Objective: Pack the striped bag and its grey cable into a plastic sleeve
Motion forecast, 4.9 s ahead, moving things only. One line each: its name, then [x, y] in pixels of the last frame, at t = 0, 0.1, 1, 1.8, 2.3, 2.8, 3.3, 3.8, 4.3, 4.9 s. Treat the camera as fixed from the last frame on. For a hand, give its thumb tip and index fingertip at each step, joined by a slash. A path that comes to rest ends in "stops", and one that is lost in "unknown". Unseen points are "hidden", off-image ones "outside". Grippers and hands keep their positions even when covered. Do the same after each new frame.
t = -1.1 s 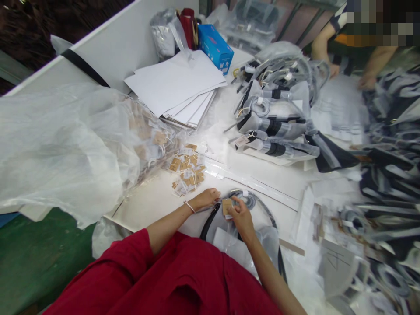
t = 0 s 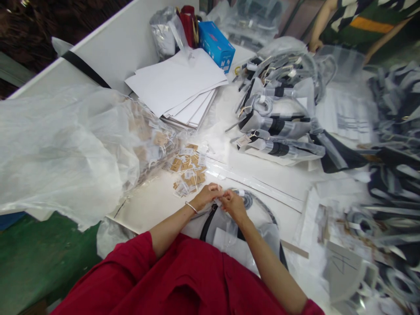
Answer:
grey and black striped bag with coiled cable strap: [239, 236] [240, 236] [239, 239] [238, 236] [240, 236] [242, 241] [240, 226] [240, 228] [253, 248] [243, 238]
small tan and white hang tag: [221, 199] [222, 199] [220, 198] [202, 201] [206, 194] [206, 194] [198, 190] [225, 208] hidden hidden
left hand: [224, 194]/[221, 195] [224, 197]/[223, 198] [217, 195]/[217, 196] [202, 196]/[198, 199] [195, 210]/[192, 209] [217, 234]/[217, 222] [207, 214]/[205, 200] [192, 224]/[199, 203] [277, 237]/[282, 237] [270, 243]/[268, 240]
right hand: [220, 197]/[222, 197] [220, 195]/[221, 193] [226, 198]/[225, 199] [223, 199]/[218, 194] [273, 219]/[273, 213] unknown

